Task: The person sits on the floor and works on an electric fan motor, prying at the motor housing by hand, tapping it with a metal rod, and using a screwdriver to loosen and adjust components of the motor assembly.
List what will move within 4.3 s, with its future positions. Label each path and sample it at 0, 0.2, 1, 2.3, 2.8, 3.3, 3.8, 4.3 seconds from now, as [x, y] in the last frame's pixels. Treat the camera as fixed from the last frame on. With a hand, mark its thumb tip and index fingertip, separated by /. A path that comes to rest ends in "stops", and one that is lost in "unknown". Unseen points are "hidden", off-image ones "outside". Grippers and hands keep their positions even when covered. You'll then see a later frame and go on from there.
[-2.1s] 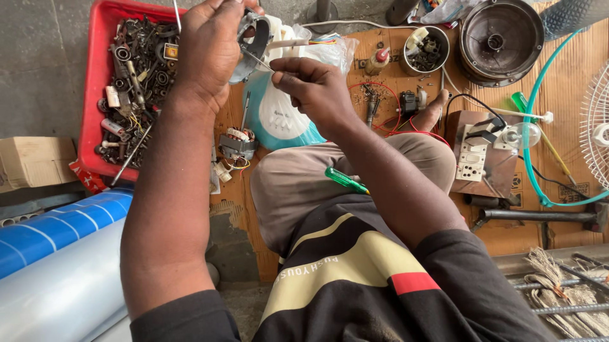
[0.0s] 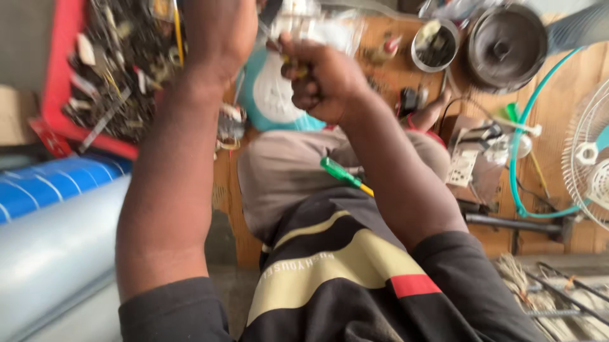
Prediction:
fan motor with steel shaft: [231, 123] [231, 123] [238, 126] [360, 150] [384, 127] [381, 118] [372, 123] [369, 115]
small yellow-handled screwdriver: [293, 63] [334, 83] [377, 119] hidden hidden hidden hidden hidden
right hand: [288, 35]/[277, 48] [336, 82]/[328, 81] [379, 119]/[372, 108] [382, 193]/[370, 104] [423, 127]/[379, 109] [388, 159]/[404, 82] [468, 105]/[406, 97] [349, 163]/[385, 78]

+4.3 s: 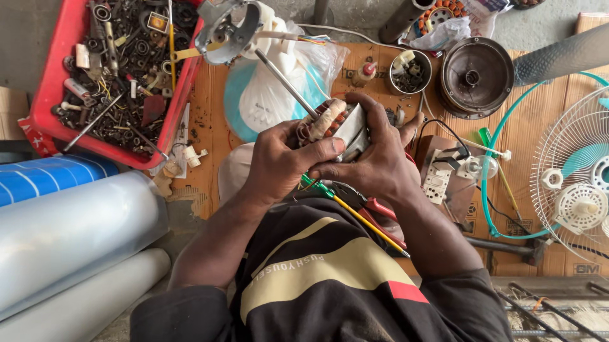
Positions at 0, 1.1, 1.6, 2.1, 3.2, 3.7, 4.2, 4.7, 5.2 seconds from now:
fan motor with steel shaft: [335, 131] [311, 102] [316, 96] [318, 90] [333, 83] [314, 98] [295, 108] [302, 86] [298, 62]
grey metal motor housing cover: [229, 30] [242, 20] [237, 22] [233, 26] [250, 25] [248, 23] [244, 27] [250, 18] [247, 27]
left hand: [334, 143]/[332, 139] [241, 29]/outside [232, 29]/[233, 18] [231, 34]/[230, 22] [251, 35]/[240, 0] [244, 32]/[234, 1] [241, 24]/[234, 22] [249, 28]/outside [269, 80]/outside
right hand: [316, 175]/[351, 98] [288, 128]/[323, 68] [292, 127]/[324, 62] [298, 122]/[324, 53] [308, 118]/[340, 45] [292, 128]/[324, 60] [271, 140]/[314, 72] [277, 117]/[315, 47] [273, 95]/[304, 20]

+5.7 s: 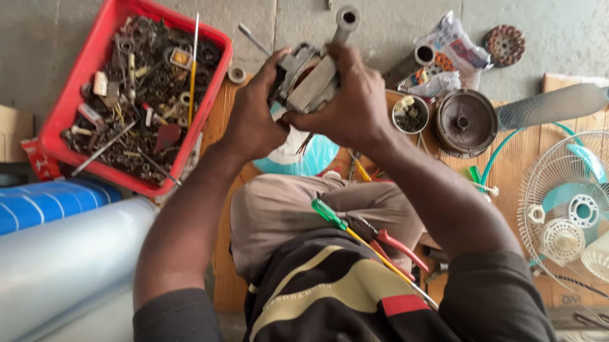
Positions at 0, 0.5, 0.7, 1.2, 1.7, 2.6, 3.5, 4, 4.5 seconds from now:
fan motor with steel shaft: [313, 85] [320, 71] [327, 72] [332, 81] [335, 89] [323, 82] [323, 65] [319, 74] [316, 81]
grey metal motor housing cover: [293, 73] [296, 70] [301, 71] [310, 80] [313, 93] [300, 86] hidden hidden hidden
red-handled pliers: [380, 237] [380, 237] [380, 237] [380, 237] [380, 237] [380, 237] [380, 237] [378, 248] [423, 164]
left hand: [291, 117]/[288, 44] [305, 139]/[281, 44] [296, 124]/[276, 50] [327, 123]/[301, 31] [320, 129]/[307, 42] [321, 127]/[297, 36] [362, 81]/[309, 38] unknown
right hand: [292, 117]/[331, 43] [308, 118]/[326, 2] [315, 120]/[355, 17] [396, 73]/[368, 54] [403, 49]/[365, 51] [371, 29]/[355, 46] [415, 118]/[417, 114] [392, 269]/[396, 270] [404, 202]/[407, 177]

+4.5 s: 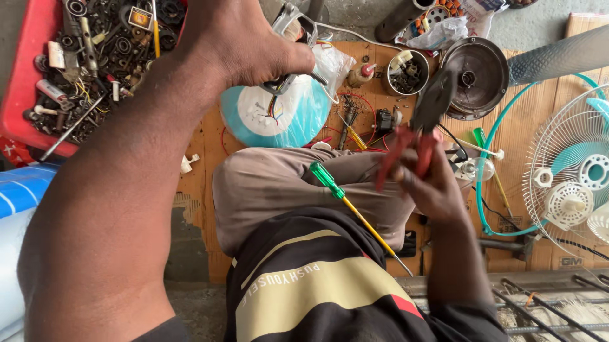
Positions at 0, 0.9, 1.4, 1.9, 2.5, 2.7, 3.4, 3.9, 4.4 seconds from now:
fan motor with steel shaft: [290, 38] [289, 34] hidden hidden [294, 10] [292, 8] [294, 27] [294, 22] [302, 20]
red-handled pliers: [419, 131] [336, 63] [398, 70] [325, 109] [374, 202] stops
left hand: [306, 57]/[269, 25] [296, 39]/[255, 20] unknown
right hand: [398, 173]/[403, 145] [330, 95]/[339, 80] [350, 94]/[362, 83] [309, 142]/[319, 114] [392, 158]/[387, 158] [340, 54]/[344, 49] [342, 40]/[343, 72] outside/[366, 45] [363, 13]/[361, 33]

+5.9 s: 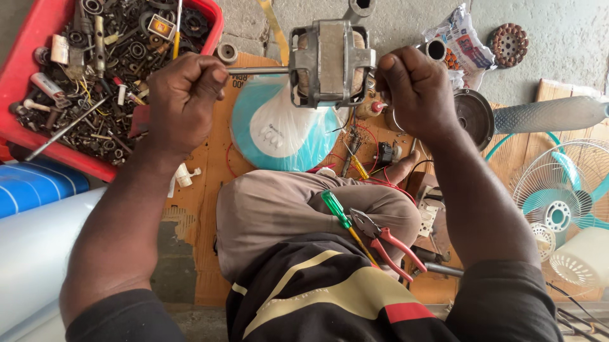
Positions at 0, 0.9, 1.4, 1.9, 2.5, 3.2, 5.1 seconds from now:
fan motor with steel shaft: [332, 64] [338, 65] [329, 72] [326, 68] [325, 68] [323, 68] [307, 94]
red-handled pliers: [380, 235] [380, 235] [380, 235] [380, 235] [380, 235] [380, 235] [406, 209]
left hand: [223, 71]/[223, 79] [225, 70]/[233, 86] [220, 72]/[228, 87] [221, 78]/[222, 74] [220, 70]/[228, 85] [226, 114]/[211, 85] [317, 60]/[294, 56]
right hand: [384, 58]/[382, 78] [396, 52]/[383, 85] [382, 70]/[375, 92] [380, 67]/[371, 81] [378, 64]/[374, 91] [384, 69]/[372, 95] [408, 242]/[396, 233]

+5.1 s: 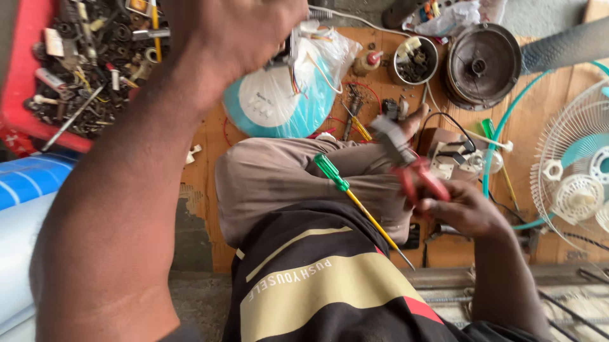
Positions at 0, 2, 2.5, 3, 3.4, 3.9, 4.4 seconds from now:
fan motor with steel shaft: [284, 48] [266, 18] [278, 14] [291, 9] [309, 28] [327, 33] [313, 35]
grey metal motor housing cover: hidden hidden hidden hidden [274, 30] [290, 38] [278, 39]
red-handled pliers: [409, 165] [341, 104] [380, 190] stops
left hand: [287, 5]/[262, 5] outside unknown
right hand: [419, 202]/[408, 194] [353, 104]/[319, 112] [384, 162]/[385, 167] [339, 45]/[344, 53] [373, 35]/[372, 49] [395, 19]/[389, 53] [378, 27]/[376, 64]

